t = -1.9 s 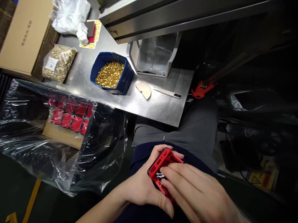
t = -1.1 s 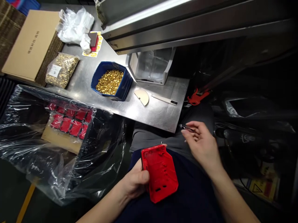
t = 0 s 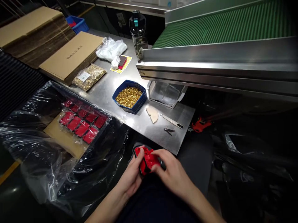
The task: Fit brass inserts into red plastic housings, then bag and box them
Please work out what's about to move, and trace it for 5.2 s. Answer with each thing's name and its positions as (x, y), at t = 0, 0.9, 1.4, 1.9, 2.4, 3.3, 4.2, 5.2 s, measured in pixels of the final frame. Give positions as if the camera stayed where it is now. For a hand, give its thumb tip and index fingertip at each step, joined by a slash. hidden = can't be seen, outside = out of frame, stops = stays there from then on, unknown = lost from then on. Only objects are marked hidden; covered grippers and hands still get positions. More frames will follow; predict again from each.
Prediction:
red plastic housing with black rim: (147, 160) (138, 158) (135, 164) (156, 164) (160, 193) (157, 189) (154, 197) (152, 197)
beige half-round scraper: (152, 114) (152, 114) (154, 117) (166, 146) (168, 162) hidden (169, 210) (169, 207)
left hand: (143, 149)/(146, 147) (123, 156)/(144, 144) (122, 154)/(142, 152) (166, 189)/(150, 148) (158, 168)/(173, 181) (155, 162)/(166, 165) (154, 165)/(167, 173) (154, 165)/(166, 176)
right hand: (154, 161)/(154, 151) (161, 138)/(159, 141) (153, 120)/(156, 116) (164, 148)/(157, 143) (168, 167)/(166, 163) unknown

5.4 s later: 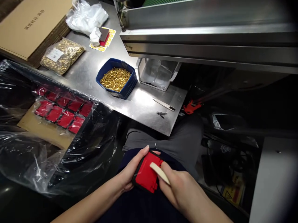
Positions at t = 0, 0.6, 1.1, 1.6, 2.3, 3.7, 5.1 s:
red plastic housing with black rim: (148, 172) (147, 174) (150, 173) (152, 171) (148, 171) (127, 156) (114, 163)
beige half-round scraper: (160, 173) (162, 182) (165, 183) (156, 186) (164, 185) (141, 105) (141, 105)
orange air blow gun: (191, 107) (191, 107) (191, 107) (191, 107) (191, 107) (191, 107) (143, 169)
left hand: (149, 146)/(160, 155) (149, 146)/(160, 155) (155, 147)/(164, 158) (157, 147)/(165, 159) (148, 146)/(159, 155) (122, 141)/(134, 137) (108, 148)/(123, 146)
right hand: (162, 186)/(159, 182) (162, 187)/(159, 183) (168, 191)/(168, 191) (165, 196)/(167, 194) (164, 185)/(165, 188) (160, 100)/(160, 97) (148, 170)/(151, 165)

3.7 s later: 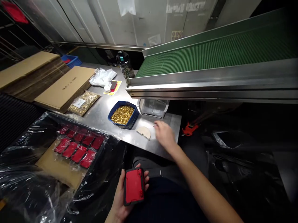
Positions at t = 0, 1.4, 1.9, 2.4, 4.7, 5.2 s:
red plastic housing with black rim: (134, 186) (121, 196) (124, 191) (124, 185) (152, 142) (151, 143)
orange air blow gun: (189, 129) (150, 199) (150, 192) (154, 180) (187, 128) (187, 128)
left hand: (129, 169)/(140, 165) (116, 179)/(130, 176) (125, 184)/(121, 171) (128, 183)/(125, 166) (144, 138)/(142, 132) (145, 119)/(148, 119)
right hand: (158, 126)/(158, 124) (156, 202)/(160, 195) (156, 198)/(161, 190) (158, 193)/(162, 187) (144, 110)/(146, 107) (147, 108)/(149, 106)

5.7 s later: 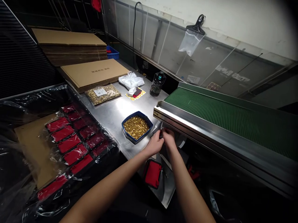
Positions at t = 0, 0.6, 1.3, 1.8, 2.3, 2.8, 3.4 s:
red plastic housing with black rim: (153, 173) (153, 173) (153, 173) (153, 173) (153, 173) (153, 173) (155, 184)
small clear plastic bag: (161, 133) (161, 146) (169, 156) (162, 167) (153, 156) (147, 157) (147, 157)
left hand: (166, 139)/(165, 131) (161, 143)/(161, 145) (164, 148)/(165, 150) (165, 161)/(163, 155) (150, 147)/(153, 144) (144, 158)/(140, 162) (144, 154)/(138, 159)
right hand: (161, 126)/(163, 126) (159, 161)/(159, 161) (176, 164)/(175, 162) (167, 155)/(165, 158) (161, 159)/(163, 167) (151, 162)/(154, 151) (159, 187)/(163, 172)

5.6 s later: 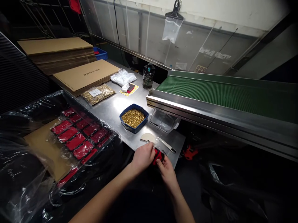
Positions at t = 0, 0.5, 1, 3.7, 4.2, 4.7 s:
red plastic housing with black rim: (157, 156) (162, 153) (160, 163) (55, 115) (49, 115) (49, 115)
small clear plastic bag: (157, 154) (162, 151) (161, 162) (55, 115) (49, 115) (49, 115)
left hand: (153, 149)/(153, 151) (155, 155)/(154, 158) (164, 176)/(167, 156) (67, 119)/(64, 116) unknown
right hand: (158, 158)/(156, 153) (162, 155)/(161, 152) (163, 155)/(158, 159) (129, 120)/(130, 119) (129, 120)/(131, 119) (130, 116)/(128, 116)

